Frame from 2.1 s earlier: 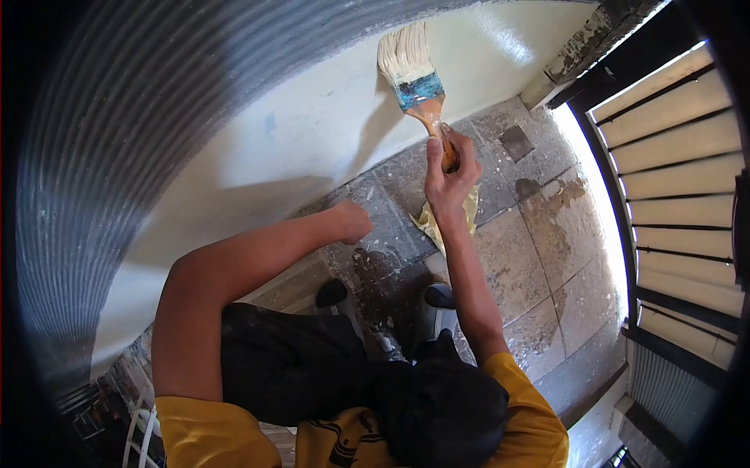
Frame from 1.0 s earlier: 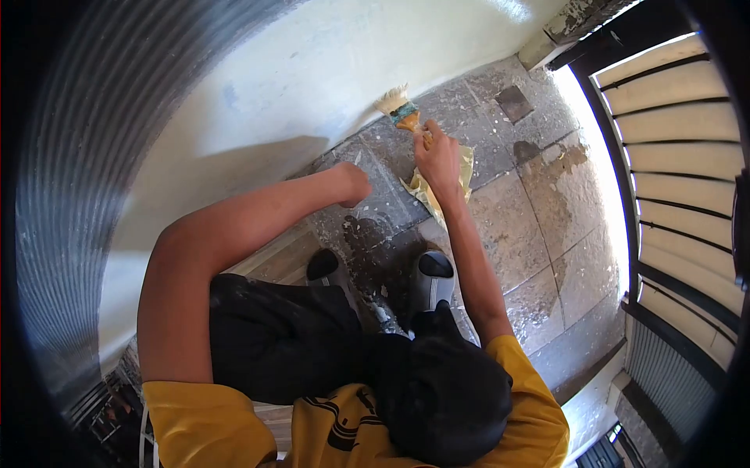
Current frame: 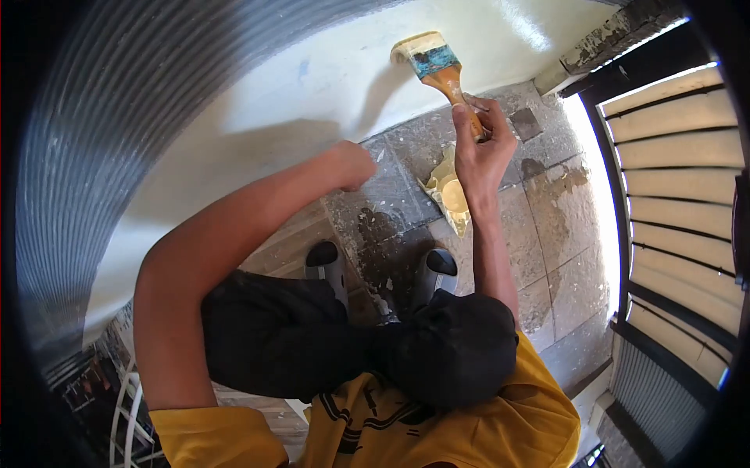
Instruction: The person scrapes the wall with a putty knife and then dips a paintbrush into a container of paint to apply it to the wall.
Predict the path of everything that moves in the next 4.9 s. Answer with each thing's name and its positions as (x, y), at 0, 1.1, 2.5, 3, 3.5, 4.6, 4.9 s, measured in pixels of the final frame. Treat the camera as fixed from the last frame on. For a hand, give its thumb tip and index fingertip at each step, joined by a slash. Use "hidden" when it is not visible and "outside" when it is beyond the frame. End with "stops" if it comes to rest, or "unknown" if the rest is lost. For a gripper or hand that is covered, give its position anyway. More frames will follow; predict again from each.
paintbrush with orange handle and blue ferrule: (442, 76) (447, 47) (465, 123) (433, 80) (421, 120) (459, 93) (440, 133)
left hand: (348, 180)/(350, 178) (382, 181)/(390, 183) (340, 183)/(342, 184) (335, 185)/(336, 187) stops
right hand: (460, 108)/(467, 102) (462, 85)/(478, 83) (465, 157)/(476, 152) (438, 119)/(449, 115) (429, 144)/(436, 145) (465, 128)/(471, 128) (448, 148)/(455, 145)

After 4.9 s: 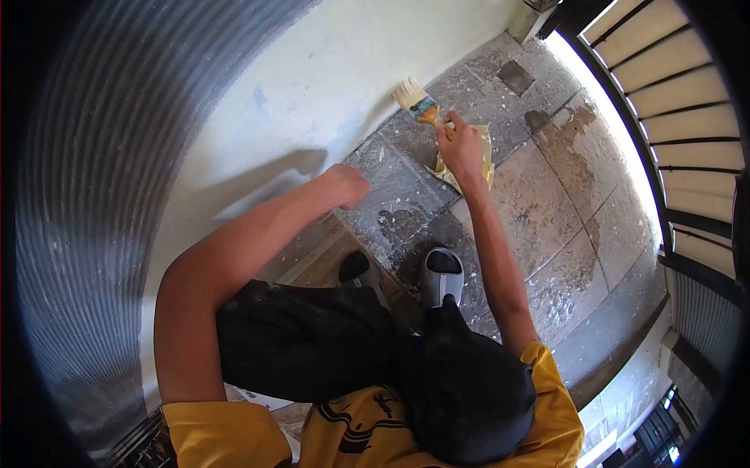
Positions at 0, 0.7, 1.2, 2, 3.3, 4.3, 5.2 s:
paintbrush with orange handle and blue ferrule: (428, 113) (417, 75) (420, 119) (413, 97) (408, 52) (427, 65) (391, 111)
left hand: (338, 201)/(344, 200) (344, 200)/(346, 201) (345, 187)/(344, 185) (340, 187)/(342, 187) (340, 191)/(341, 191) (337, 196)/(337, 193) (334, 196)/(335, 198)
right hand: (441, 126)/(447, 121) (439, 107)/(445, 104) (432, 132)/(438, 121) (430, 110)/(436, 107) (435, 84)/(443, 84) (450, 104)/(458, 100) (407, 133)/(414, 129)

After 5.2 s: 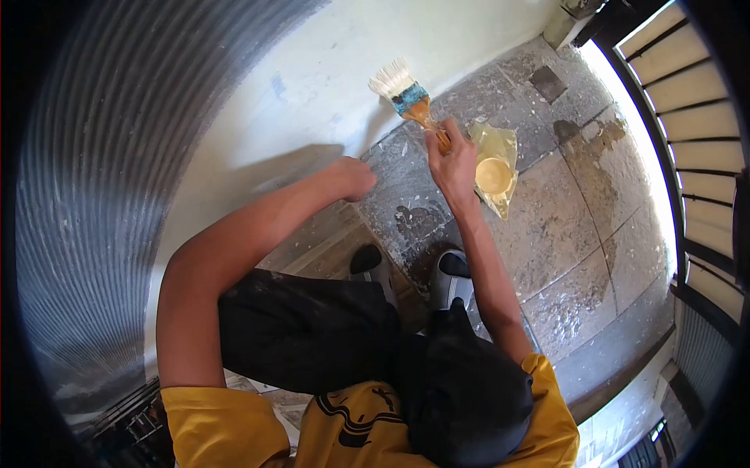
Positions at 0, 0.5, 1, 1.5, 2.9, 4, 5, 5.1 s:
paintbrush with orange handle and blue ferrule: (416, 108) (525, 205) (503, 188) (513, 207) (430, 119) (430, 99) (470, 53) (462, 45)
left hand: (352, 188)/(353, 190) (351, 195)/(351, 194) (356, 194)/(357, 193) (356, 194)/(357, 194) (321, 219)/(322, 218) stops
right hand: (431, 132)/(438, 129) (536, 230)/(546, 223) (515, 202)/(519, 195) (532, 230)/(533, 228) (437, 152)/(452, 141) (447, 133)/(458, 126) (486, 99)/(501, 92) (480, 91)/(495, 84)

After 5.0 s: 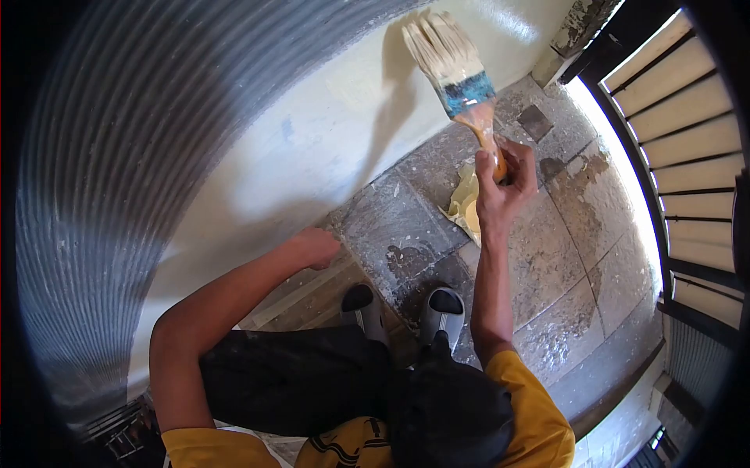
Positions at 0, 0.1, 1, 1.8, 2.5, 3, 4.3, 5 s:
paintbrush with orange handle and blue ferrule: (471, 105) (464, 98) (444, 135) (421, 113) (406, 138) (402, 159) (454, 171) (458, 163)
right hand: (484, 151)/(497, 143) (479, 144)/(492, 136) (459, 169)/(469, 163) (439, 156)/(452, 147) (426, 185)/(442, 175) (417, 188)/(424, 179) (467, 192)/(475, 186) (470, 187)/(478, 180)

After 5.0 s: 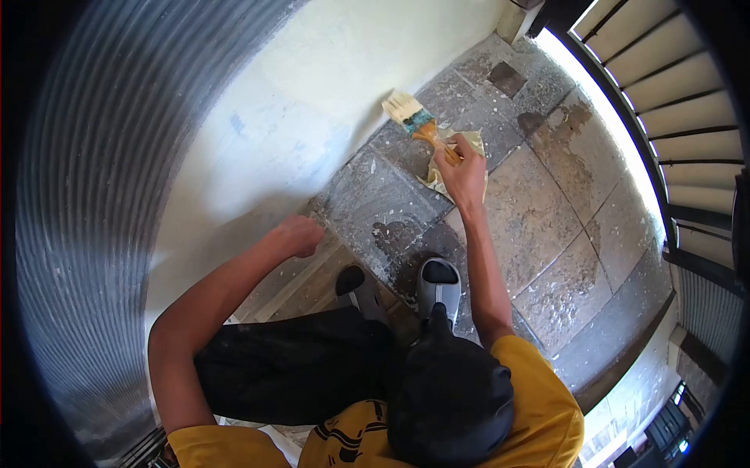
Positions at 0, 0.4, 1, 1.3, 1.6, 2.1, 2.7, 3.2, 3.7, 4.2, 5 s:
paintbrush with orange handle and blue ferrule: (423, 128) (395, 100) (367, 129) (390, 158) (389, 159) (358, 138) (363, 134) (375, 152) (339, 128) (351, 149) (494, 210)
right hand: (439, 150)/(448, 142) (414, 129)/(422, 119) (391, 166)/(399, 155) (402, 177)/(408, 167) (407, 191)/(416, 183) (377, 163)/(383, 157) (390, 171)/(399, 161) (392, 171)/(397, 163) (373, 171)/(383, 158) (371, 173)/(379, 162) (509, 232)/(516, 221)

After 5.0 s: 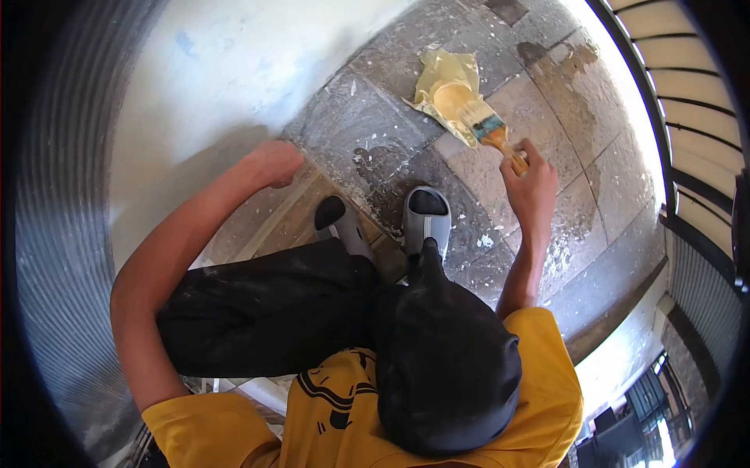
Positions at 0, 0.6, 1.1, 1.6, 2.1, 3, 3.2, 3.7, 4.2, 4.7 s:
paintbrush with orange handle and blue ferrule: (492, 133) (466, 113) (479, 135) (497, 141) (334, 67) (349, 75) (325, 43) (349, 42) (375, 9) outside
left hand: (280, 172)/(280, 172) (281, 169)/(282, 167) (283, 167)/(284, 165) (284, 169)/(284, 169) (246, 188)/(247, 186) (223, 216)/(233, 213) (226, 217)/(231, 215) (241, 208)/(248, 205) (242, 214)/(251, 211) (245, 213)/(256, 209)
right hand: (510, 160)/(518, 148) (480, 133)/(485, 125) (503, 162)/(505, 159) (510, 161)/(504, 153) (373, 106)/(382, 86) (374, 105)/(382, 96) (357, 87)/(368, 70) (370, 85)/(384, 70) (395, 54)/(407, 47) (411, 31)/(424, 24)

